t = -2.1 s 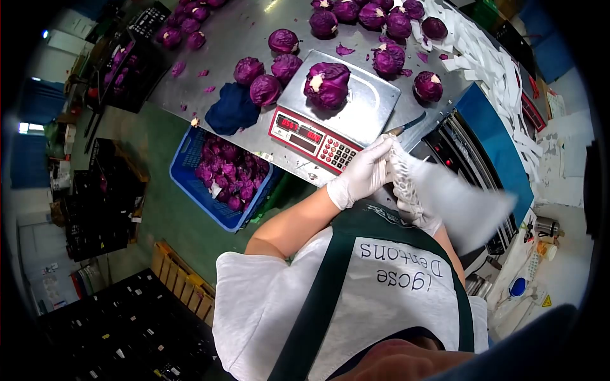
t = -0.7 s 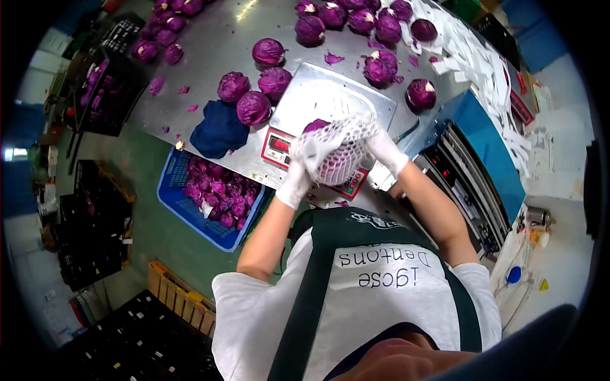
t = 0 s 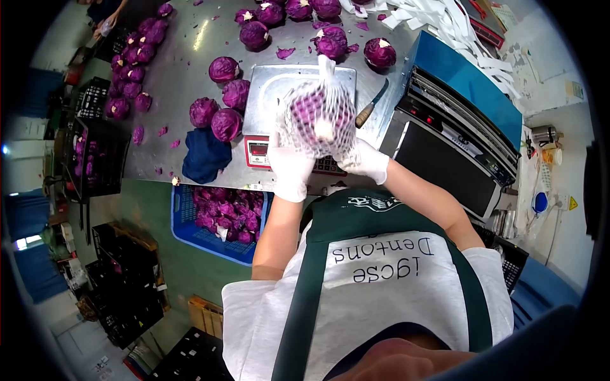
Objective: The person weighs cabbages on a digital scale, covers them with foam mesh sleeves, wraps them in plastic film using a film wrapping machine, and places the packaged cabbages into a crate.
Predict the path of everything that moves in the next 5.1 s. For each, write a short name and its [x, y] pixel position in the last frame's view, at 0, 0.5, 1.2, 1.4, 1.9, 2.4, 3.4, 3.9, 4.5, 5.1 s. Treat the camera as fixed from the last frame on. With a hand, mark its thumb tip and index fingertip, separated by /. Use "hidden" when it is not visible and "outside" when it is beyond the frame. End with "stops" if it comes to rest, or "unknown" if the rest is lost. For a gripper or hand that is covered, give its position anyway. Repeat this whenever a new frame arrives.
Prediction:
purple cabbage: [317, 119] [316, 108] [395, 80] [480, 77] [502, 96] [502, 96] [466, 172] [471, 172] [419, 197] [480, 247]
white foam mesh sleeve: [318, 114] [316, 108] [389, 83] [476, 79] [498, 99] [498, 99] [461, 173] [467, 172] [416, 196] [475, 244]
clear plastic film sheet: hidden hidden hidden hidden hidden [504, 142] [463, 170] [469, 173] [418, 194] [477, 243]
left hand: [279, 125]/[296, 105] [276, 125]/[292, 114] [377, 86]/[361, 64] [469, 80]/[455, 58] [470, 99]/[473, 88] [474, 115]/[473, 118] [450, 153]/[444, 167] [430, 167]/[429, 174] [401, 194]/[400, 190] [495, 228]/[484, 240]
right hand: [337, 135]/[333, 136] [346, 131]/[340, 136] [405, 109]/[418, 80] [488, 104]/[498, 85] [519, 132]/[519, 125] [524, 174]/[521, 172] [484, 172]/[471, 189] [490, 212]/[487, 208] [435, 205]/[430, 204] [489, 246]/[490, 233]

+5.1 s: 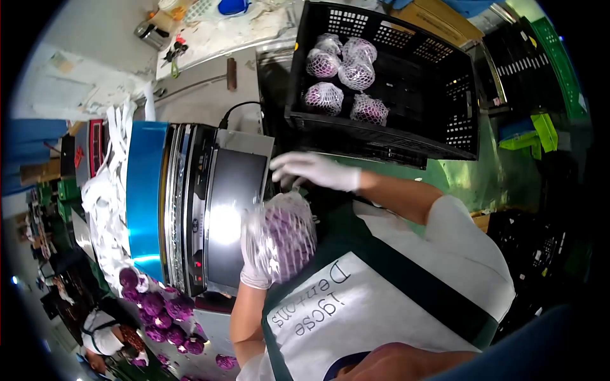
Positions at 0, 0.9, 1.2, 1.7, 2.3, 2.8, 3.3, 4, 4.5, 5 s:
purple cabbage: [284, 236] [305, 116] [310, 90] hidden hidden hidden hidden hidden hidden hidden
white foam mesh sleeve: [284, 236] [306, 115] [312, 88] hidden hidden hidden hidden hidden hidden hidden
clear plastic film sheet: [282, 234] [306, 113] [312, 87] hidden hidden hidden hidden hidden hidden hidden
purple cabbage: [152, 303] [152, 303] [152, 303] [151, 304] [157, 305] [216, 354] [232, 369] [232, 369] [232, 369] [262, 356]
white foam mesh sleeve: hidden hidden hidden hidden [132, 260] [140, 278] [210, 318] [251, 337] [225, 347] [259, 342]
left hand: [254, 212]/[282, 195] [229, 281]/[228, 270] [202, 331]/[197, 325] [148, 308]/[142, 321] [157, 308]/[151, 317] [218, 351]/[217, 365] [232, 356]/[223, 360] [237, 362]/[233, 359] [230, 361]/[231, 360] [262, 353]/[250, 341]
right hand: [287, 181]/[272, 171] [386, 101]/[394, 110] [311, 92]/[310, 80] [127, 272]/[125, 270] [125, 265]/[123, 269] [86, 295]/[80, 290] [209, 338]/[208, 338] [237, 342]/[247, 339] [211, 344]/[207, 339] [226, 339]/[232, 340]

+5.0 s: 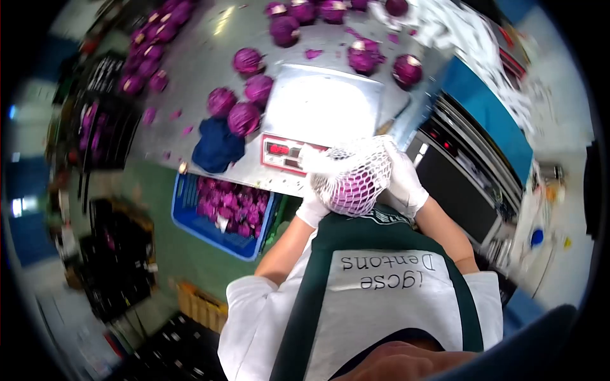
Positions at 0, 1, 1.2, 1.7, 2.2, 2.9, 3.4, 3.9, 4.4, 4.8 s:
purple cabbage: [351, 187] [507, 128] [518, 138] [504, 128] [504, 128] [465, 207] [468, 205] [413, 211] [414, 251] [457, 304]
white foam mesh sleeve: [349, 175] [504, 126] [516, 137] [504, 129] [504, 129] [465, 207] [467, 204] [413, 211] [414, 251] [457, 304]
clear plastic film sheet: hidden hidden hidden [491, 154] [522, 129] [475, 201] [475, 204] [420, 211] [422, 250] [463, 306]
left hand: [315, 162]/[342, 155] [509, 109]/[512, 109] [517, 123]/[511, 125] [465, 125]/[472, 134] [502, 90]/[514, 90] [468, 194]/[454, 206] [445, 195]/[440, 201] [392, 194]/[391, 200] [452, 247]/[456, 243] [480, 289]/[463, 294]
right hand: [387, 142]/[371, 142] [507, 148]/[509, 143] [528, 176]/[523, 163] [506, 178]/[505, 174] [541, 151]/[545, 134] [487, 208]/[472, 226] [489, 242]/[486, 240] [442, 234]/[436, 235] [426, 233]/[420, 225] [474, 312]/[472, 296]

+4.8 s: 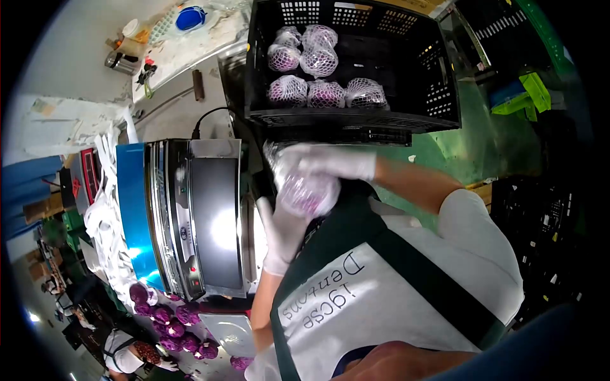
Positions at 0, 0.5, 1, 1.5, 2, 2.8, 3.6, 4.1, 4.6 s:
purple cabbage: [162, 314] [162, 314] [162, 314] [163, 316] [185, 328] [233, 347] stops
purple cabbage: hidden hidden hidden [156, 334] [176, 336] [223, 337] [227, 334] stops
white foam mesh sleeve: hidden hidden hidden hidden hidden hidden [163, 345] [231, 330] [210, 329]
left hand: [261, 199]/[293, 178] [264, 205]/[266, 194] [209, 325]/[205, 320] [167, 326]/[161, 335] unknown
right hand: [305, 154]/[289, 158] [401, 79]/[398, 88] [212, 104]/[207, 91] [150, 319]/[145, 315] unknown

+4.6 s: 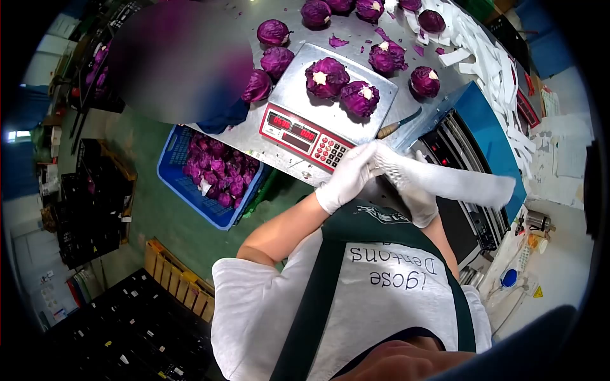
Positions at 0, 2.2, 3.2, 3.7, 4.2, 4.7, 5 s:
purple cabbage: [327, 78] [323, 131] [319, 91] [401, 92] [519, 160] [513, 151] [513, 151]
purple cabbage: [359, 99] [368, 135] [357, 94] [401, 118] [499, 166] stops
white foam mesh sleeve: [440, 179] [346, 132] [338, 93] [401, 105] [511, 163] [507, 157] [507, 157]
left hand: [370, 146]/[383, 147] [316, 139]/[332, 130] [298, 96]/[295, 86] [385, 82]/[380, 67] [523, 156]/[524, 147] [479, 139]/[486, 143] [464, 145]/[467, 152]
right hand: [405, 168]/[398, 151] [354, 147]/[354, 131] [381, 84]/[380, 76] [416, 126]/[419, 111] [510, 173]/[507, 174] [501, 211]/[501, 205] [496, 214]/[494, 212]

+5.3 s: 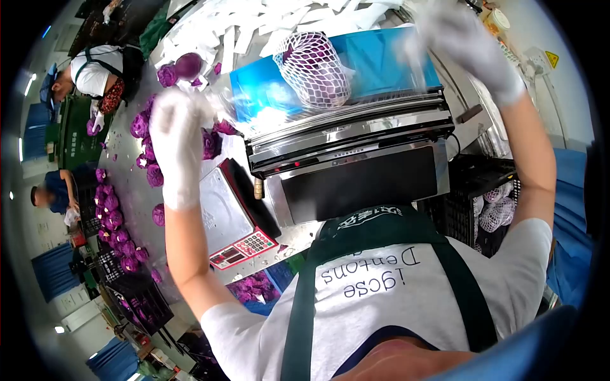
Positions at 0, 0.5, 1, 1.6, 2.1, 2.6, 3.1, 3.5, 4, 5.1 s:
purple cabbage: [308, 59] [307, 57] [345, 200] [329, 209] [339, 216] [315, 288] [324, 293] [395, 272] [500, 259] hidden
purple cabbage: [324, 87] [324, 87] [355, 216] [342, 232] [347, 244] [350, 276] [354, 283] [401, 284] [509, 252] hidden
white foam mesh sleeve: [315, 71] [315, 71] [350, 206] [338, 221] [345, 231] [332, 283] [338, 288] [398, 278] [504, 256] hidden
clear plastic film sheet: [315, 91] [317, 77] [350, 200] [343, 222] [349, 232] [337, 286] [339, 289] [399, 280] [504, 256] hidden
left hand: [201, 100]/[211, 93] [311, 90]/[278, 50] [322, 214]/[335, 226] [280, 239]/[295, 242] [330, 228]/[337, 230] [348, 245]/[366, 237] [337, 281]/[343, 272] [359, 286]/[367, 265] [426, 264]/[427, 242] [157, 214]/[153, 207]
right hand: [427, 44]/[407, 43] [334, 84]/[326, 37] [378, 188]/[377, 209] [414, 217]/[404, 216] [386, 219]/[379, 224] [374, 321]/[374, 319] [323, 267]/[327, 264] [399, 274]/[382, 276] [512, 248]/[517, 248] [180, 166]/[174, 142]

